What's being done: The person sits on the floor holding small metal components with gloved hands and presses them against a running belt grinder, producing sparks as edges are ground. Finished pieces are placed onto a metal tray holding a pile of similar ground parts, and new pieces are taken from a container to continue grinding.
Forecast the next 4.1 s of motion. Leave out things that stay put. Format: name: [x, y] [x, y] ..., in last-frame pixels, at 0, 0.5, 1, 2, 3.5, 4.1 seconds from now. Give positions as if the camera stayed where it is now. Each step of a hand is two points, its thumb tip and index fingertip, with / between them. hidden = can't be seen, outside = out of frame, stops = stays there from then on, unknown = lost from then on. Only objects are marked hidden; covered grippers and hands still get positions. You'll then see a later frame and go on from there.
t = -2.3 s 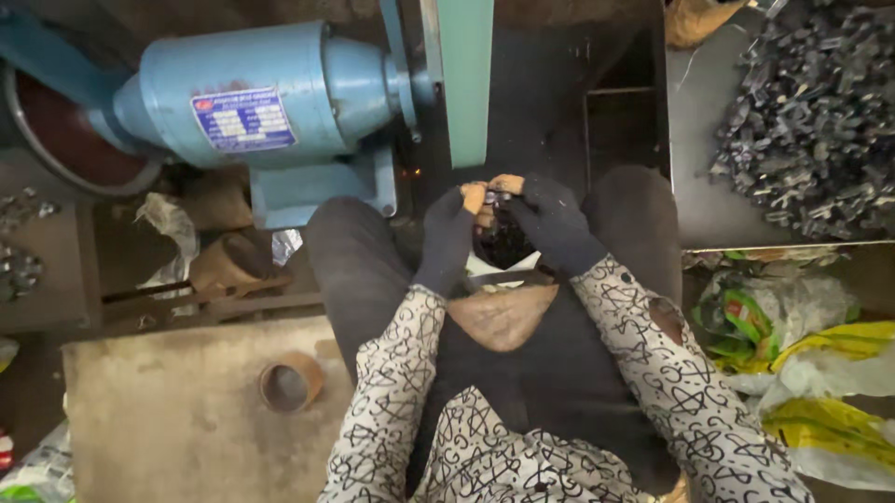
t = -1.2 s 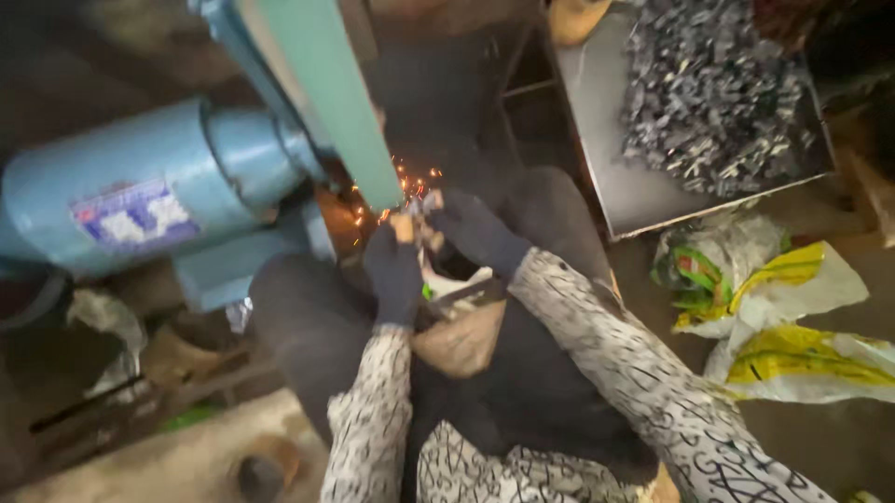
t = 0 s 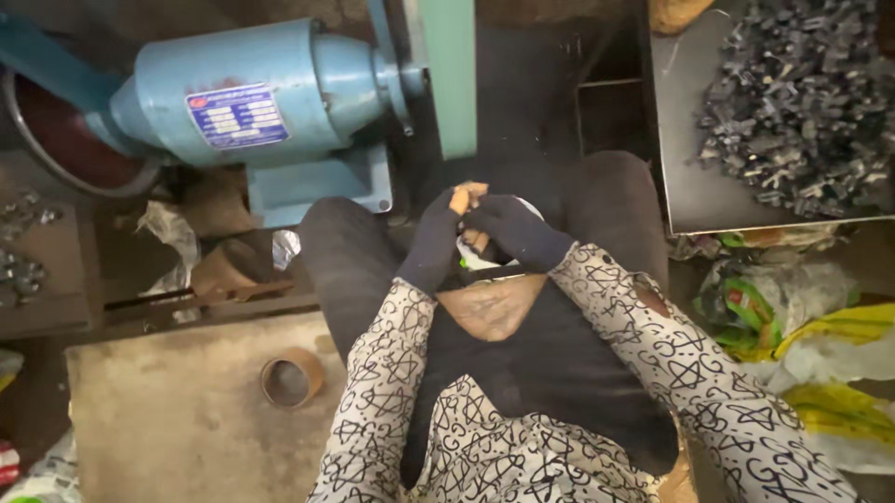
left hand: [463, 192]/[482, 192] [464, 183]/[470, 181] [474, 186]/[477, 185] [470, 177]/[473, 181] [480, 219]/[481, 208] [452, 180]/[465, 171]
right hand: [472, 234]/[462, 227] [475, 188]/[480, 200] [486, 179]/[477, 187] [492, 179]/[494, 174] [596, 147]/[608, 122] [478, 211]/[485, 204]

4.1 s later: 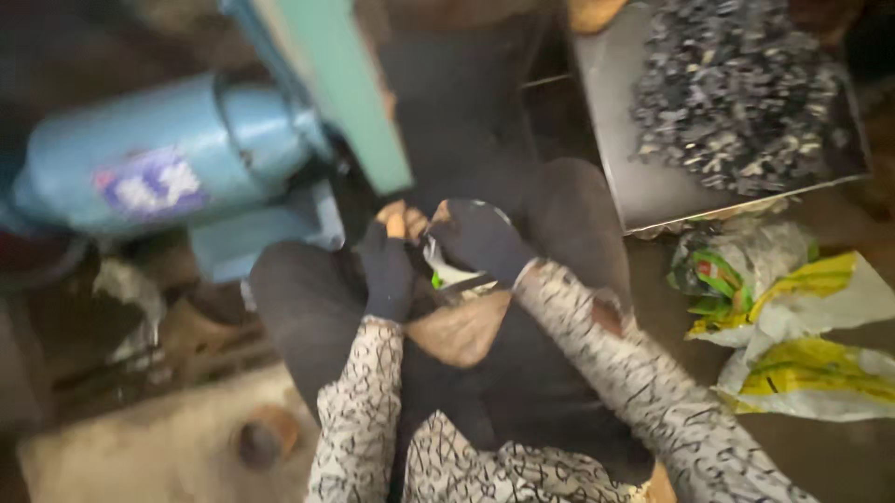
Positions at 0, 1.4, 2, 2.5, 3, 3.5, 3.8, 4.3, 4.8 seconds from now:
small metal component: hidden [431, 192] [424, 204] [439, 191] [432, 219] [423, 194] [432, 188] hidden hidden
left hand: [399, 208]/[411, 196] [426, 219]/[422, 204] [413, 213]/[422, 207] [426, 201]/[426, 206] [416, 219]/[413, 203] [407, 203]/[409, 211] [417, 200]/[411, 197] [475, 254]/[463, 233] [411, 204]/[435, 203]
right hand: [430, 236]/[436, 227] [431, 201]/[426, 198] [434, 212]/[432, 213] [446, 198]/[445, 201] [440, 229]/[436, 222] [428, 205]/[432, 208] [435, 193]/[430, 188] [621, 101]/[627, 91] [456, 190]/[455, 188]

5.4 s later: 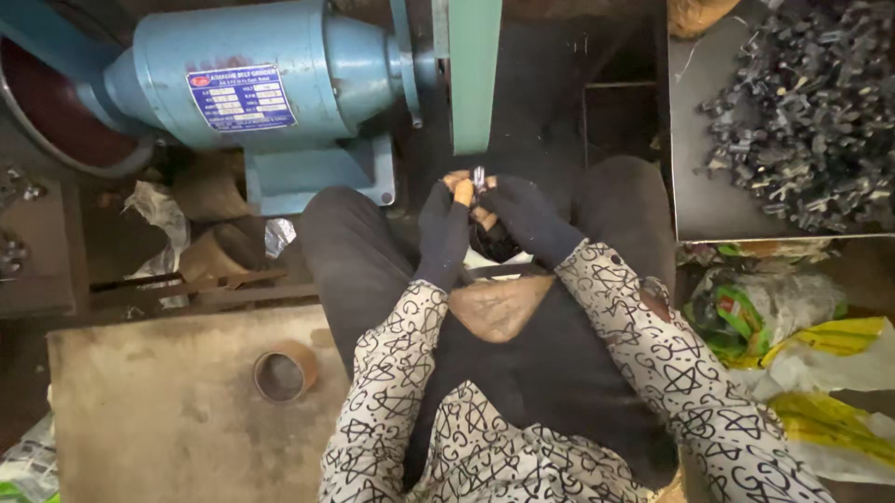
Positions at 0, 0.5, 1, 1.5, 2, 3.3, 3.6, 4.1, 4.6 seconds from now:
small metal component: [478, 179] [475, 174] [489, 166] [480, 180] [492, 169] [490, 164] hidden hidden hidden
left hand: [467, 183]/[473, 172] [471, 180]/[477, 177] [481, 187]/[485, 187] [471, 185]/[480, 174] [479, 182]/[478, 181] [471, 175]/[470, 167] [501, 226]/[492, 210] [479, 196]/[488, 184] [460, 191]/[463, 177]
right hand: [484, 196]/[475, 198] [482, 190]/[487, 198] [494, 179]/[484, 173] [485, 192]/[477, 196] [502, 176]/[500, 181] [496, 160]/[492, 158] [668, 116]/[683, 89] [505, 182]/[518, 177] [478, 216]/[469, 221]

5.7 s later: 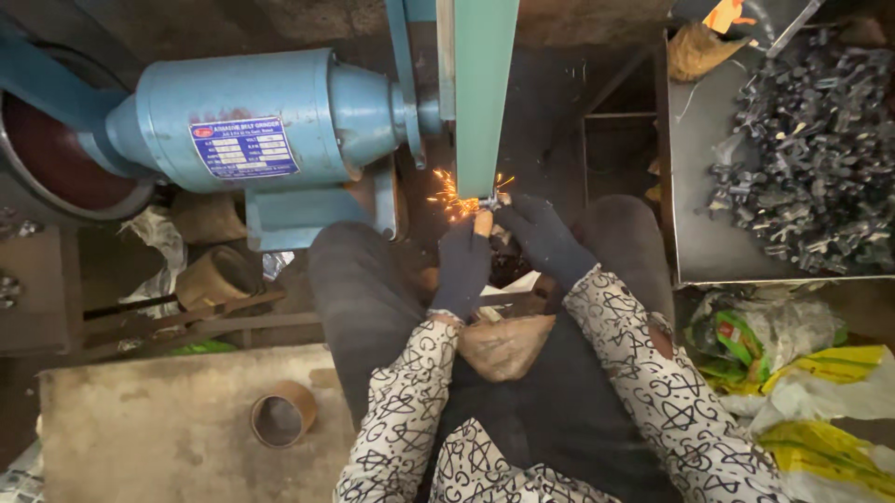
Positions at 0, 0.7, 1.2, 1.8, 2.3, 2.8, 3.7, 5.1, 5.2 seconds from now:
small metal component: [489, 203] [481, 213] [504, 199] [484, 222] [498, 205] hidden hidden hidden hidden
small metal component: hidden hidden hidden hidden hidden hidden [471, 237] [492, 204] [489, 201]
left hand: [483, 215]/[486, 217] [469, 216]/[476, 213] [486, 215]/[487, 213] [473, 229]/[469, 208] [478, 219]/[482, 219] [508, 279]/[499, 265] [464, 234]/[471, 217] [481, 223]/[486, 226] [482, 225]/[482, 217]
right hand: [497, 212]/[490, 213] [496, 218]/[488, 227] [516, 209]/[509, 211] [496, 231]/[488, 234] [504, 214]/[498, 215] [682, 178]/[698, 162] [481, 248]/[478, 258] [493, 212]/[485, 211] [495, 214]/[488, 208]

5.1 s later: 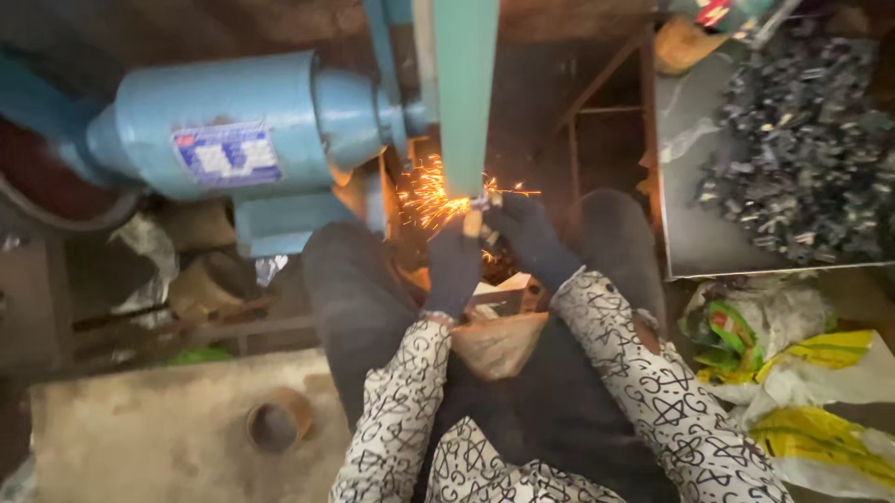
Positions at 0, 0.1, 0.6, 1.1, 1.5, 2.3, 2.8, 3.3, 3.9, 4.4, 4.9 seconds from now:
small metal component: hidden hidden hidden hidden hidden hidden hidden hidden hidden [465, 227] [470, 208]
left hand: [472, 222]/[477, 225] [474, 224]/[473, 216] [466, 220]/[473, 211] [469, 214]/[473, 212] [482, 226]/[483, 209] [458, 213]/[455, 216] [473, 232]/[472, 230] [506, 271]/[493, 257] [462, 218]/[475, 215] [455, 228]/[458, 216] [461, 216]/[463, 215]
right hand: [484, 211]/[476, 210] [485, 213]/[478, 206] [483, 226]/[478, 226] [491, 212]/[494, 212] [505, 226]/[498, 204] [475, 212]/[477, 223] [512, 222]/[513, 215] [677, 105]/[697, 96] [485, 236]/[492, 221] [470, 240]/[463, 247] [474, 223]/[476, 233]

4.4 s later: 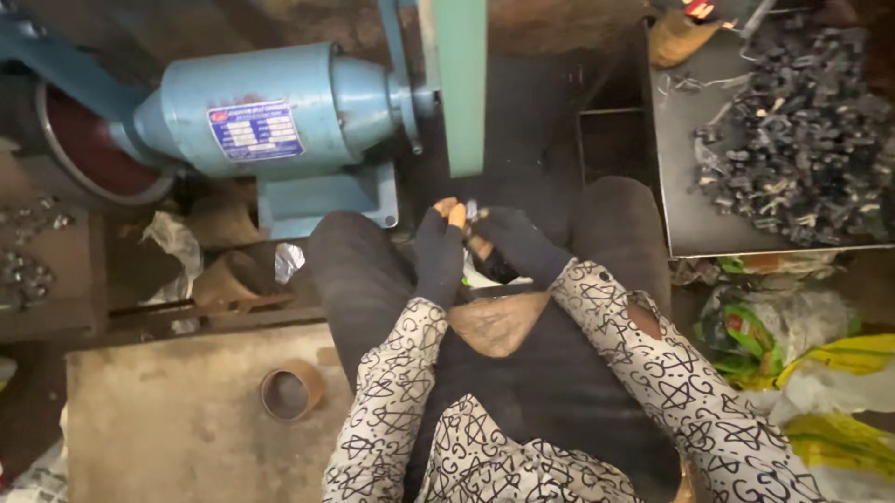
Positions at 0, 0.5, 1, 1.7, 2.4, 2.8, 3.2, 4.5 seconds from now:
small metal component: [471, 211] [477, 195] [486, 188] [479, 193] [499, 195] [480, 207] [480, 190] hidden
left hand: [461, 212]/[465, 202] [468, 201]/[470, 201] [479, 198]/[483, 205] [467, 199]/[478, 198] [493, 205]/[493, 190] [469, 213]/[465, 191] [465, 197]/[466, 203] [490, 216]/[514, 227]
right hand: [476, 222]/[469, 231] [480, 210]/[482, 221] [491, 195]/[484, 202] [491, 198]/[485, 205] [514, 203]/[505, 187] [493, 217]/[485, 218] [482, 197]/[480, 198] [525, 209]/[507, 208]

